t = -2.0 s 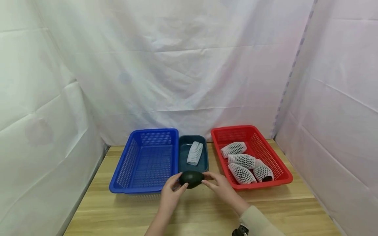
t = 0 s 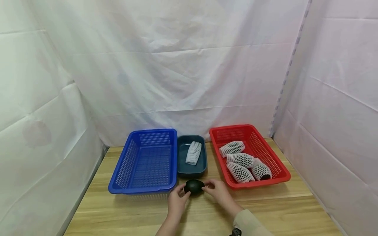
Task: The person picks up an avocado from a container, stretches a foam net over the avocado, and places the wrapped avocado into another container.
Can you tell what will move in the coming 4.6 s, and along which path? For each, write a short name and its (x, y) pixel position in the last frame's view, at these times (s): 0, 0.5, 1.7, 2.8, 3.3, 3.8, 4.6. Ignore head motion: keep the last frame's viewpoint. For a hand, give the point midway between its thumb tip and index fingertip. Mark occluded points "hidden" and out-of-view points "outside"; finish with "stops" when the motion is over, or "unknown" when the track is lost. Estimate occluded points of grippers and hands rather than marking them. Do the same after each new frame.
white foam net sleeve: (194, 153) (194, 153) (194, 153) (192, 160) (199, 166) (204, 173) (208, 174)
left hand: (188, 190) (194, 191) (186, 177) (193, 177) (190, 175) (196, 176) (206, 176)
right hand: (203, 188) (202, 180) (193, 168) (200, 159) (209, 158) (214, 162) (213, 175)

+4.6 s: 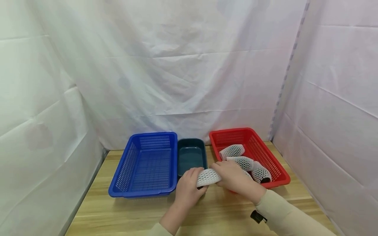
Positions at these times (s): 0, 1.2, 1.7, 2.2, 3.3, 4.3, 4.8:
dark green avocado: hidden (196, 190) (196, 190) (185, 180) (192, 182) (198, 183) (198, 185)
white foam net sleeve: (209, 177) (215, 177) (215, 172) (215, 175) (204, 181) (203, 183) (202, 185)
left hand: (206, 178) (195, 191) (196, 188) (181, 181) (189, 182) (191, 182) (194, 185)
right hand: (213, 178) (220, 179) (220, 175) (220, 177) (203, 184) (199, 186) (195, 188)

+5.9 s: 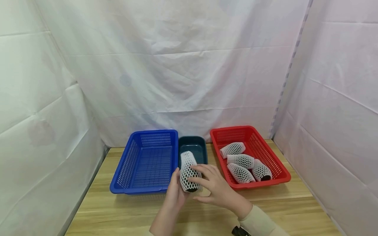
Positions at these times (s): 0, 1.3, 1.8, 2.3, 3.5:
dark green avocado: (190, 180) (192, 175) (210, 170) (231, 165) (251, 149)
white foam net sleeve: (190, 172) (188, 169) (207, 167) (228, 164) (249, 147)
left hand: (183, 168) (184, 167) (200, 174) (234, 190) (242, 189)
right hand: (190, 191) (192, 183) (207, 172) (229, 166) (252, 144)

